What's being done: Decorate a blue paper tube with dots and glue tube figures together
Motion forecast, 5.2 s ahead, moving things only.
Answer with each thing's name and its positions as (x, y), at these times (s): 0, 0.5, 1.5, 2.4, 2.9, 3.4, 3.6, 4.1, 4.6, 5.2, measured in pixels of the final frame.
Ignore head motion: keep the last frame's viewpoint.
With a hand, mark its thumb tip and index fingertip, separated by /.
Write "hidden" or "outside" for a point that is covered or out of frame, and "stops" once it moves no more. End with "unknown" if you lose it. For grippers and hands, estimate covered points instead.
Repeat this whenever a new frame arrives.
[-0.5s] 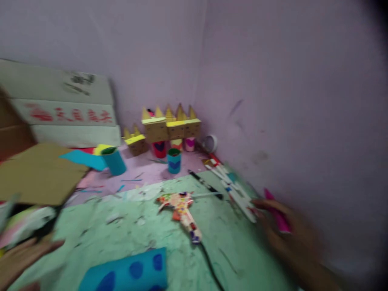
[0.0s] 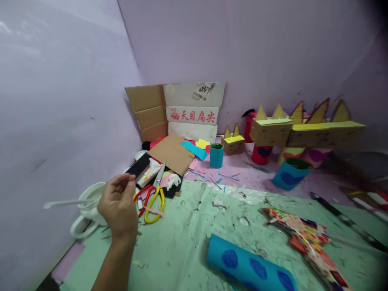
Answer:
pink marker: hidden outside (361, 233) outside outside outside hidden (375, 242) (347, 233) (340, 237)
clear marker cap: hidden hidden (281, 220) hidden hidden (317, 249) (271, 218) (268, 222) stops
left hand: (134, 178)/(128, 175) (218, 208)/(219, 205) (293, 223)/(280, 214) unknown

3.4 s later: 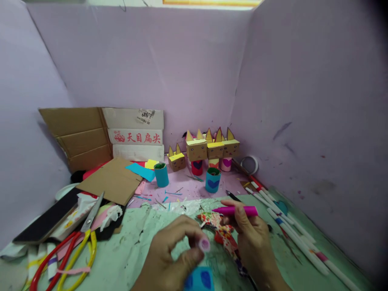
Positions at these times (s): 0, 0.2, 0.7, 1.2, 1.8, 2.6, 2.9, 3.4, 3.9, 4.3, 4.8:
pink marker: (236, 211) (235, 211) (212, 227) (210, 225) (207, 229) (225, 218) (221, 222) (250, 188) (251, 179) (254, 184) (254, 184)
clear marker cap: (204, 244) (191, 227) (191, 232) (190, 229) (188, 231) (206, 221) (203, 227) (239, 190) hidden hidden hidden
left hand: (207, 248)/(209, 260) (191, 228)/(192, 233) (193, 232)/(196, 236) (190, 229)/(194, 234) (185, 231)/(190, 234) (140, 212)/(140, 210) (140, 220)/(143, 217) (136, 220)/(139, 214) (138, 220)/(138, 215) (131, 218)/(133, 212) (19, 218)/outside
right hand: (234, 202)/(222, 203) (231, 205)/(226, 209) (210, 227)/(206, 228) (205, 224)/(202, 224) (205, 222)/(200, 225) (222, 209)/(224, 220) (220, 213)/(222, 222) (242, 186)/(244, 185) (252, 177)/(251, 177) (264, 184)/(263, 175) (231, 202)/(232, 195)

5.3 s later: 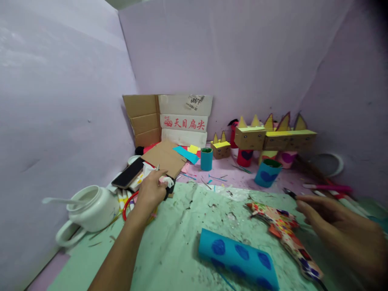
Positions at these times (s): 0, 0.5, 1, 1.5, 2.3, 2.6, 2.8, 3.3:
crumpled white tissue: (165, 181) (236, 225) (243, 220) (243, 220) (240, 216) (247, 213) (251, 208) (185, 200)
colorful patterned glue gun: (282, 227) (282, 227) (282, 227) (281, 220) (310, 218) (301, 196) (294, 200) (293, 200)
left hand: (162, 181)/(166, 173) (234, 214)/(237, 217) (235, 207)/(234, 209) (232, 216)/(236, 217) (230, 214)/(235, 214) (239, 208)/(243, 209) (243, 208)/(248, 209) (174, 195)/(182, 199)
right hand: (294, 202)/(293, 199) (291, 202)/(283, 200) (296, 203)/(286, 200) (276, 230)/(295, 243) (321, 232)/(334, 249) (306, 206)/(314, 217) (294, 205)/(303, 216) (297, 210)/(305, 211)

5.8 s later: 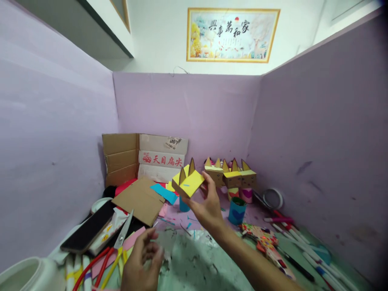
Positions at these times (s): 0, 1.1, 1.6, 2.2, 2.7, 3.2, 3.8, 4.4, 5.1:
cardboard cat head with yellow top: (189, 183) (176, 234) (179, 238) (184, 242) (183, 240) (184, 241) (185, 242) (183, 239) (178, 234)
short blue tube with heart: (236, 211) (236, 211) (236, 211) (236, 211) (236, 211) (236, 211) (236, 211) (237, 210) (241, 235)
red tube figure with cardboard head: (214, 178) (214, 178) (214, 178) (214, 178) (214, 178) (213, 182) (226, 179) stops
brown cardboard box piece: hidden hidden (270, 195) (274, 202) stops
left hand: (163, 244)/(156, 232) (178, 244)/(167, 221) unknown
right hand: (184, 196)/(201, 173) (257, 182)/(255, 180) (273, 201)/(275, 199) (262, 185)/(252, 175) (274, 189)/(266, 178) (208, 183)/(201, 174) (223, 186)/(218, 180) (233, 190)/(238, 183) (252, 218)/(241, 215)

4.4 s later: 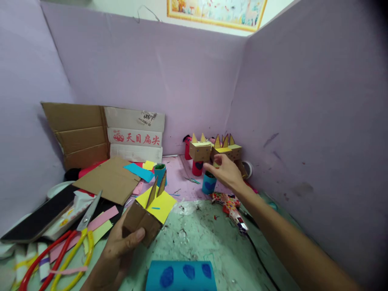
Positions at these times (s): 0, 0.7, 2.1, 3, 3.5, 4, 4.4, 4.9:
colorful patterned glue gun: (230, 206) (230, 206) (230, 206) (230, 206) (230, 206) (228, 204) (225, 203) (220, 203)
cardboard cat head with yellow top: (150, 213) (147, 209) (141, 211) (136, 206) (96, 263) stops
short blue tube with heart: (209, 182) (207, 203) (189, 221) (189, 221) (187, 219) (160, 210) (166, 212) (170, 213)
left hand: (147, 225)/(143, 198) (141, 218)/(142, 198) (132, 211)/(155, 211) (148, 219)/(155, 210) (193, 244)/(194, 214) (170, 221)/(163, 211) (169, 227)/(167, 210) (167, 232)/(168, 213)
right hand: (205, 164)/(212, 158) (216, 187)/(209, 185) (181, 227)/(182, 209) (181, 229)/(182, 210) (179, 232)/(182, 206) (229, 211)/(238, 218) unknown

